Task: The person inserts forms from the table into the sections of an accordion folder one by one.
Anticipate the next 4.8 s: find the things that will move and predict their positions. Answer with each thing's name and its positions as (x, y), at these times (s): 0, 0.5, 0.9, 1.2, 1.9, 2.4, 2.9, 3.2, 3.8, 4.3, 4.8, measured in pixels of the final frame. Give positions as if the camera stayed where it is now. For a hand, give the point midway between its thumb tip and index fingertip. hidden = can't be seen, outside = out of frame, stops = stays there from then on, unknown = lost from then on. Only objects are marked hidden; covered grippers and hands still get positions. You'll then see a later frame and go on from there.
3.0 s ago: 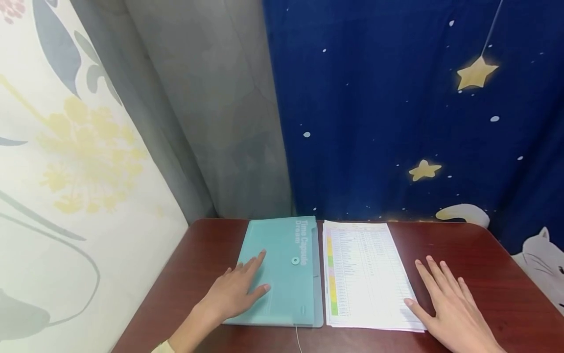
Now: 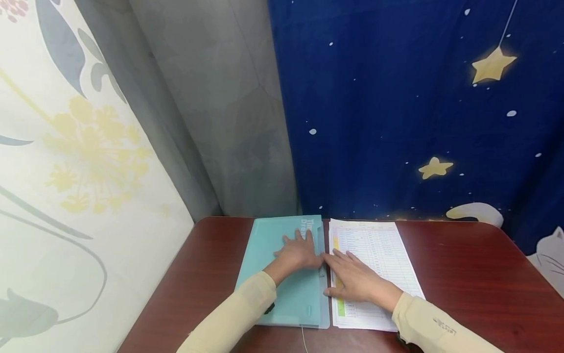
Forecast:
form with yellow and green stripe: (375, 272) (375, 272) (375, 272) (375, 272) (375, 272) (375, 272) (375, 272) (375, 272) (375, 272) (375, 272) (387, 271)
left hand: (313, 244) (307, 233) (299, 222) (289, 217) (272, 206) (269, 204) (270, 204) (269, 203) (272, 204) stops
right hand: (320, 274) (320, 275) (319, 276) (319, 277) (319, 277) (319, 279) (320, 276) (340, 262) (408, 279) (411, 290) (415, 274)

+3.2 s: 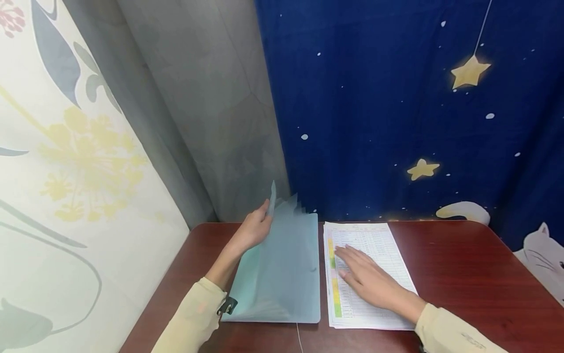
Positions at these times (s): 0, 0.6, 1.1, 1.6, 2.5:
form with yellow and green stripe: (369, 272) (369, 272) (369, 272) (380, 270) (380, 244)
right hand: (334, 262) (400, 276) (403, 287) (407, 272) (404, 253)

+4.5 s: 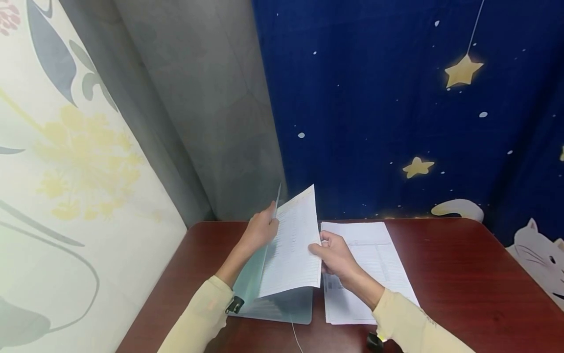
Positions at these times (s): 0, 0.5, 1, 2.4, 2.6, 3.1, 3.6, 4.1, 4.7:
form with yellow and green stripe: (290, 245) (284, 247) (279, 250) (273, 256) stops
right hand: (304, 245) (291, 247) (279, 249) (273, 249) (278, 249) (297, 257) (335, 260) (376, 266) (400, 278)

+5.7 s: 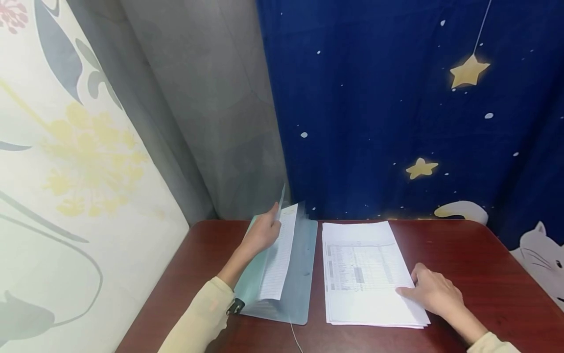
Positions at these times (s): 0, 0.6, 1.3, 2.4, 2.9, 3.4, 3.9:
white form with gray table: (371, 271) (373, 269) (377, 259) (353, 249) (340, 246) (329, 249) (318, 248)
right hand: (403, 289) (409, 282) (406, 276) (381, 262) (369, 260) (357, 262) (345, 260)

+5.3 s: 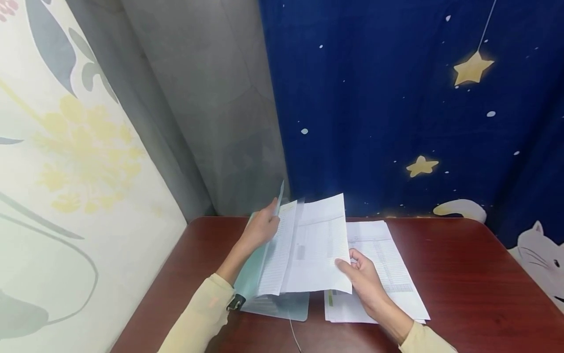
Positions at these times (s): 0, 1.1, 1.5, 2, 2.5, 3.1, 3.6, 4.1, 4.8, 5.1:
white form with gray table: (309, 248) (301, 252) (299, 252) (297, 252) stops
right hand: (330, 258) (310, 263) (302, 265) (294, 268) (290, 271) (285, 275) (282, 273) (291, 263) (325, 265) (356, 264)

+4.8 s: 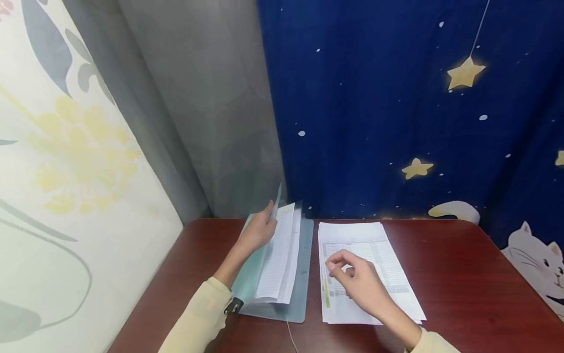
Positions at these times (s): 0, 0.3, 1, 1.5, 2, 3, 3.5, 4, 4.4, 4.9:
white form with gray table: (366, 270) (366, 270) (366, 270) (366, 270) (366, 270) (370, 269) (372, 261) (367, 256) (361, 254) (351, 256)
right hand: (323, 266) (353, 265) (404, 273) (404, 274) (399, 276) (405, 281) (407, 272) (403, 269) (395, 269) (384, 267)

